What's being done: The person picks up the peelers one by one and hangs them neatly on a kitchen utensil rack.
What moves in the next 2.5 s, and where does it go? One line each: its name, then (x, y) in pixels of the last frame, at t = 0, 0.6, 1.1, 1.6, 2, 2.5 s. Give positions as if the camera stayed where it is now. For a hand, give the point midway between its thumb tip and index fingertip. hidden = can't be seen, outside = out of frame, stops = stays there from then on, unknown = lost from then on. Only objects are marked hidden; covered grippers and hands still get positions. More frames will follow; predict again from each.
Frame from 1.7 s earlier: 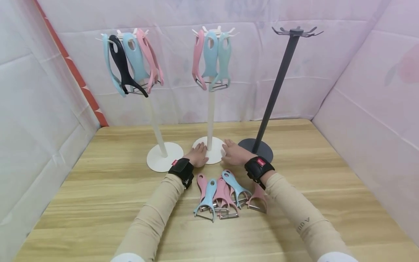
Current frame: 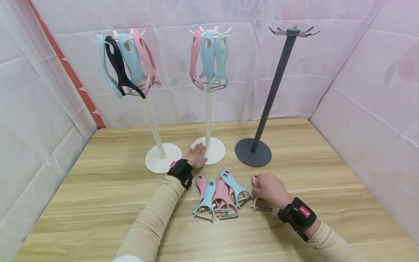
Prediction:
pink peeler: (259, 192) (252, 157) (247, 115) (242, 77) (238, 53) (231, 57)
right hand: (265, 193) (260, 161) (256, 116) (252, 76) (248, 52) (243, 56)

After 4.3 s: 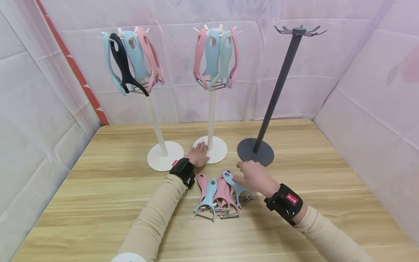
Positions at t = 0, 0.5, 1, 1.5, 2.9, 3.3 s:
light blue peeler: (236, 187) (234, 184) (234, 184) (237, 179) (252, 78) (248, 54)
right hand: (242, 175) (241, 186) (243, 189) (244, 182) (261, 76) (256, 50)

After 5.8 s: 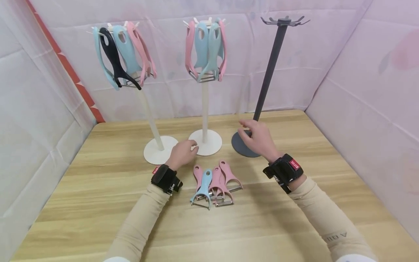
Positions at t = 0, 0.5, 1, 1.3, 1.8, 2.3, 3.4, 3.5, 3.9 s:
light blue peeler: (204, 187) (204, 187) (206, 186) (206, 186) (208, 186) (207, 186) (235, 107) (238, 99) (251, 76)
left hand: (203, 147) (210, 171) (211, 184) (212, 191) (213, 194) (211, 191) (238, 115) (242, 108) (255, 85)
right hand: (246, 125) (257, 140) (261, 144) (258, 145) (257, 147) unknown

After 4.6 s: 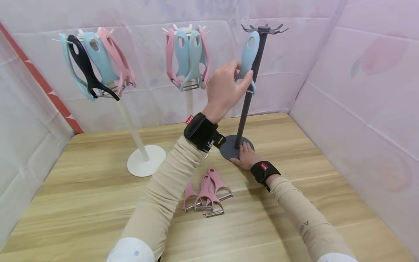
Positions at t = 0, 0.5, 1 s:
left hand: (254, 71) (258, 63) (259, 64)

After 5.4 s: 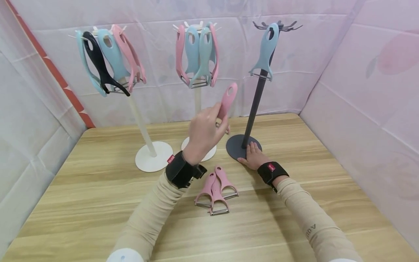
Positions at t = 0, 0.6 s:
pink peeler: (225, 106) (242, 65)
left hand: (231, 110) (249, 74)

